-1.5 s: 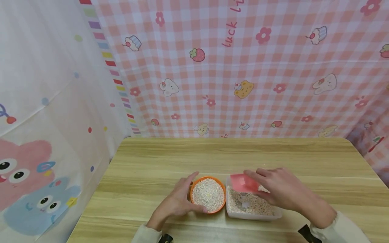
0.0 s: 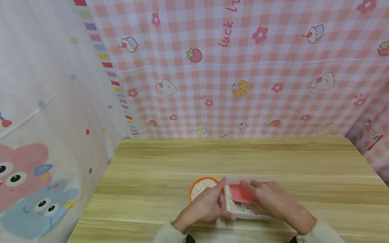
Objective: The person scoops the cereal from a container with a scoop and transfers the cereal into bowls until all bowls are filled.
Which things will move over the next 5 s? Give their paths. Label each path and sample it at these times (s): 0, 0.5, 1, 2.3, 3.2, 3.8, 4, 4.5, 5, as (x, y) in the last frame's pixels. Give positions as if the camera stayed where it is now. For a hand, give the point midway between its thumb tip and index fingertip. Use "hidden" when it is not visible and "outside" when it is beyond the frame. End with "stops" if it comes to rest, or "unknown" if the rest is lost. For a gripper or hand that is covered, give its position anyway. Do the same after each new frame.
pink plastic scoop: (242, 193) (243, 202) (243, 202) (247, 193) (245, 189) (243, 187) (241, 186) (234, 184) (229, 182)
left hand: (228, 192) (228, 190) (227, 190) (226, 189) (205, 184) (202, 187) (203, 189) stops
right hand: (241, 191) (241, 198) (239, 198) (246, 189) (247, 184) (244, 182) (242, 181) (234, 179) (228, 178)

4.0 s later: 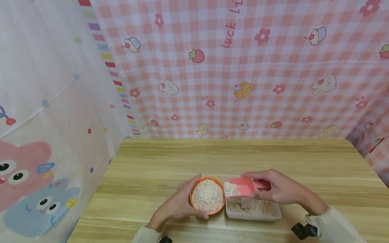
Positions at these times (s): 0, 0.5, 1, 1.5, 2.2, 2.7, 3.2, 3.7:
pink plastic scoop: (242, 187) (235, 184) (230, 183) (225, 183) (223, 179) (228, 180) (241, 187) (243, 195)
right hand: (243, 181) (235, 180) (229, 179) (224, 179) (222, 175) (227, 179) (242, 186) (241, 192)

